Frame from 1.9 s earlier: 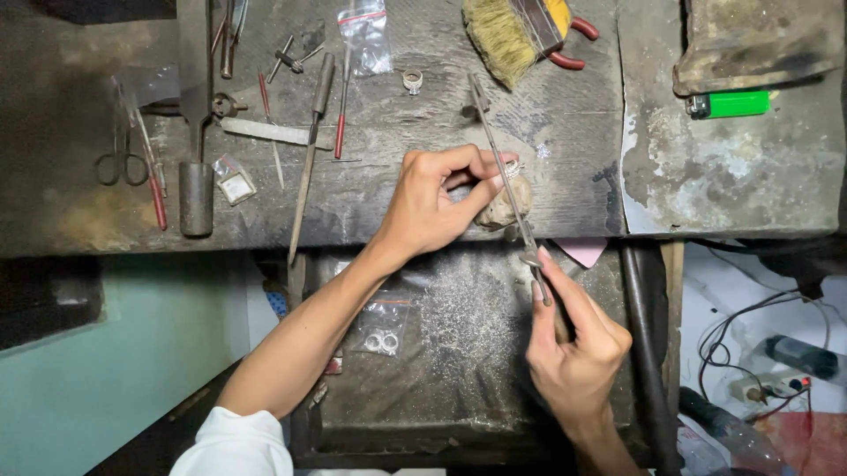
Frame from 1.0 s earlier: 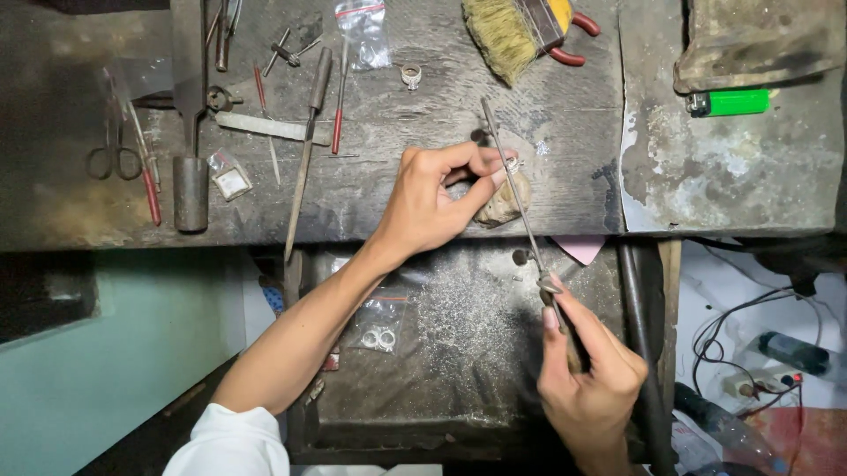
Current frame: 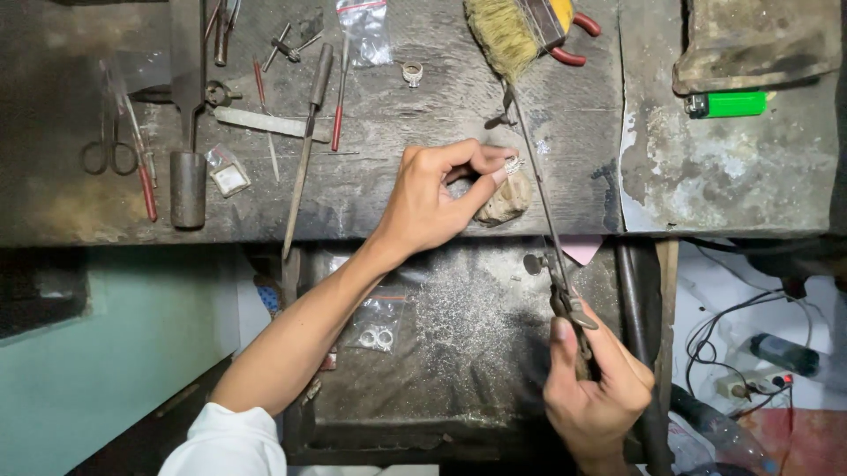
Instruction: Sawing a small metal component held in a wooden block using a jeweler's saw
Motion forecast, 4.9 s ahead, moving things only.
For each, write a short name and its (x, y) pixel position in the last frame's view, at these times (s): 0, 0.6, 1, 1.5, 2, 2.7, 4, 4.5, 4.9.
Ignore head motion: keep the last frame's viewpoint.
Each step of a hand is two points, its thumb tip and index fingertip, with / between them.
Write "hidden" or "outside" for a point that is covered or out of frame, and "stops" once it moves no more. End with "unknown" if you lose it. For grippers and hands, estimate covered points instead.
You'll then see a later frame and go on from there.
jeweler's saw: (551, 231) (643, 215) (607, 221) (508, 222) (503, 221) (504, 220) (520, 239) (544, 234) (617, 207)
left hand: (498, 175)/(495, 183) (503, 173)/(505, 167) (505, 175)/(501, 171) (488, 180)/(495, 179) (501, 174)/(511, 157) (498, 175)/(508, 159) (492, 176)/(489, 183) (499, 174)/(494, 178) (500, 168)/(508, 156)
right hand: (564, 325)/(580, 302) (578, 323)/(610, 286) (556, 328)/(571, 294) (541, 302)/(543, 274) (539, 297)/(541, 270) (537, 295)/(541, 268) (551, 311)/(550, 286) (555, 312)/(565, 289) (563, 306)/(581, 275)

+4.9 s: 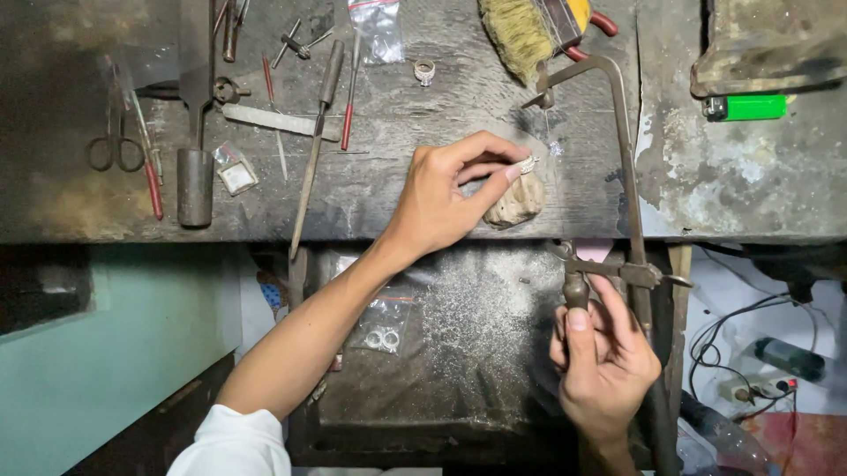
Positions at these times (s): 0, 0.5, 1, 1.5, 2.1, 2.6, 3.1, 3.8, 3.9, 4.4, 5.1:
jeweler's saw: (633, 212) (542, 219) (562, 205) (549, 231) (545, 231) (536, 218) (630, 226) (629, 228) (629, 226) (622, 227) (624, 230)
left hand: (514, 170)/(522, 158) (517, 176)/(507, 181) (516, 175)/(513, 180) (518, 175)/(503, 187) (516, 177)/(503, 186) (515, 176)/(505, 186) (516, 175)/(512, 182) (524, 177)/(515, 178) (522, 177)/(513, 175) (521, 181)/(514, 146) (514, 179)/(529, 155)
right hand: (575, 311)/(594, 279) (551, 294)/(556, 271) (547, 288)/(560, 258) (551, 311)/(556, 348) (551, 312)/(552, 331) (545, 298)/(553, 273) (583, 314)/(589, 302) (588, 313)/(582, 306) (587, 313)/(588, 300) (584, 312)/(577, 307) (588, 315)/(577, 317)

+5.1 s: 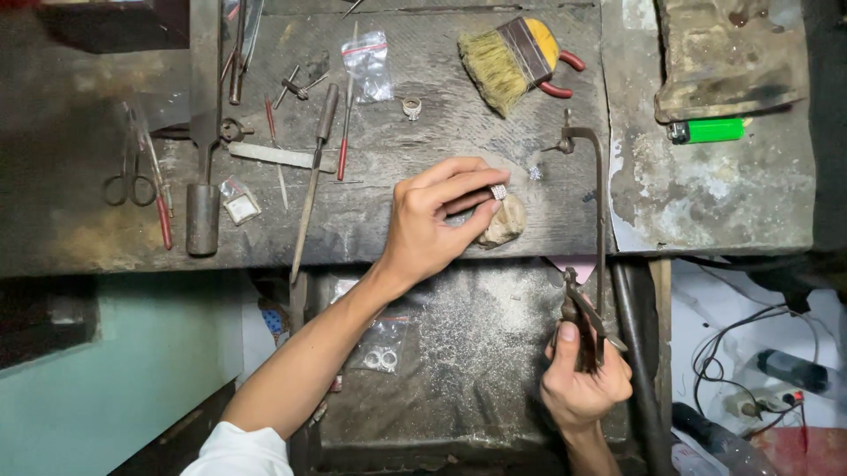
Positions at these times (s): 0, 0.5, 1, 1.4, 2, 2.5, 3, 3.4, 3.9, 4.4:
jeweler's saw: (601, 245) (591, 248) (583, 245) (517, 248) (512, 243) (513, 243) (515, 244) (514, 243) (509, 244) (495, 241)
left hand: (494, 201)/(506, 178) (498, 207)/(485, 197) (487, 200)/(491, 193) (494, 200)/(484, 199) (485, 197)/(488, 197) (481, 193)/(483, 194) (479, 193)/(480, 197) (474, 194)/(479, 196) (471, 196)/(478, 197) (466, 201)/(505, 181)
right hand: (572, 326)/(562, 328) (563, 325)/(551, 343) (520, 353)/(568, 297) (527, 321)/(533, 295) (517, 315)/(525, 290) (517, 315)/(525, 290) (519, 314)/(522, 292) (518, 315)/(524, 291) (517, 315)/(524, 288) (515, 312)/(518, 284)

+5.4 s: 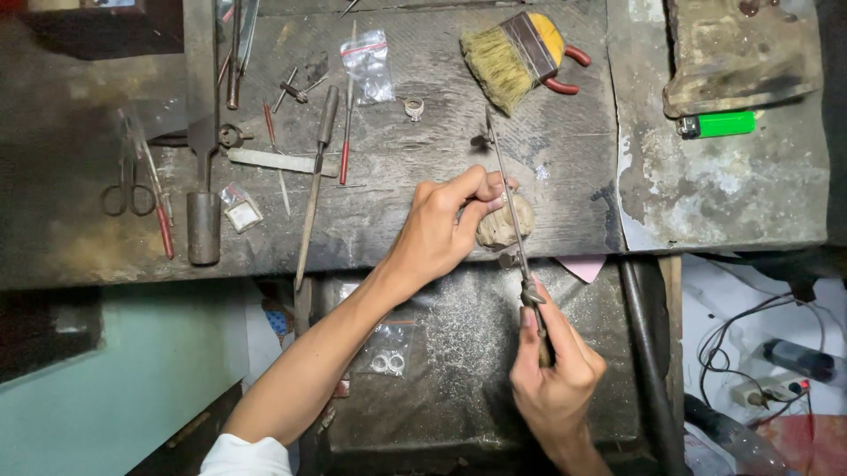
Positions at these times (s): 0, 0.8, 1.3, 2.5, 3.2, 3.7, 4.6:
left hand: (486, 198)/(485, 203) (496, 202)/(490, 206) (493, 202)/(486, 205) (497, 202)/(495, 196) (498, 202)/(490, 201) (498, 201)/(492, 199) (487, 202)/(513, 187)
right hand: (528, 316)/(537, 289) (531, 329)/(538, 305) (525, 318)/(526, 293) (542, 328)/(547, 299) stops

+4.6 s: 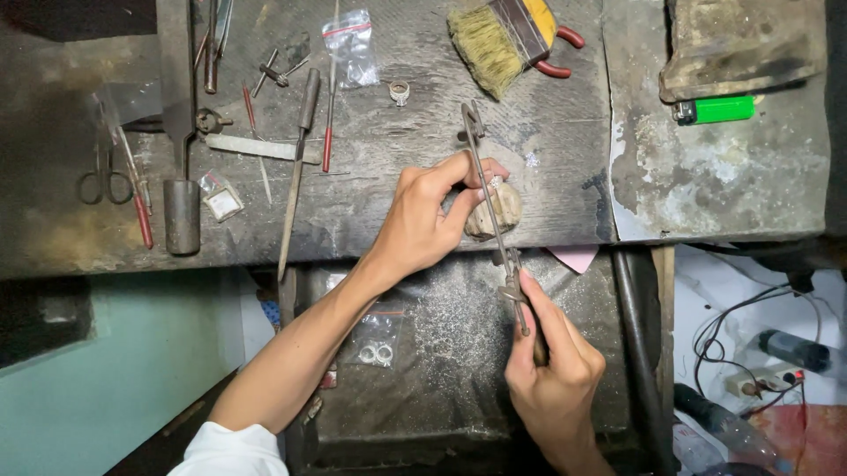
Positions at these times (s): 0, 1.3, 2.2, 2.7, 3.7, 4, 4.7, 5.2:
jeweler's saw: (499, 238) (514, 231) (522, 247) (579, 234) (523, 246) (521, 244) (519, 245) (513, 247)
left hand: (473, 190)/(501, 173) (485, 189)/(477, 191) (488, 191)/(479, 188) (487, 186)/(492, 177) (490, 191)/(481, 191) (491, 195)/(477, 192) (488, 191)/(477, 192) (483, 190)/(475, 196)
right hand: (528, 313)/(524, 279) (524, 312)/(538, 278) (534, 324)/(544, 296) (556, 318)/(562, 302) (532, 322)/(541, 300) (532, 321)/(541, 296) (531, 323)/(539, 298) (529, 322)/(533, 293)

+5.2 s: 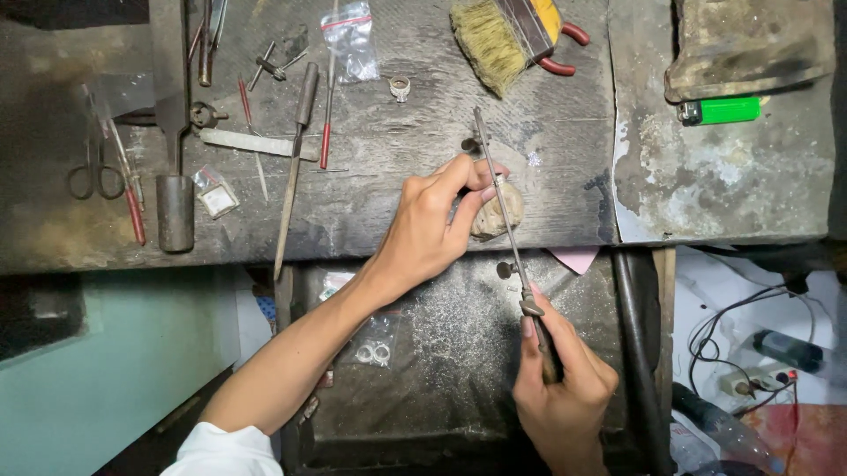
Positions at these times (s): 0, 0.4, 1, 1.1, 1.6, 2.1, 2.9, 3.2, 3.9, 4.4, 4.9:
jeweler's saw: (515, 249) (512, 230) (511, 223) (512, 222) (530, 255) (559, 236) (547, 239) (537, 232) (541, 258) (528, 233) (544, 247)
left hand: (485, 190)/(477, 196) (488, 191)/(477, 196) (491, 191)/(478, 196) (490, 191)/(478, 196) (490, 191)/(482, 191) (488, 192)/(479, 193) (485, 192)/(477, 193) (485, 191)/(476, 195) (484, 191)/(478, 195) (485, 191)/(477, 195) (491, 192)/(491, 174)
right hand: (531, 325)/(535, 295) (528, 308)/(531, 282) (527, 307)/(535, 282) (527, 306)/(539, 283) (544, 338)/(546, 320) (551, 319)/(555, 289) (540, 327)/(546, 296) (536, 316)/(541, 284) (546, 344)/(553, 313) (532, 318)/(542, 284) (548, 332)/(555, 303)

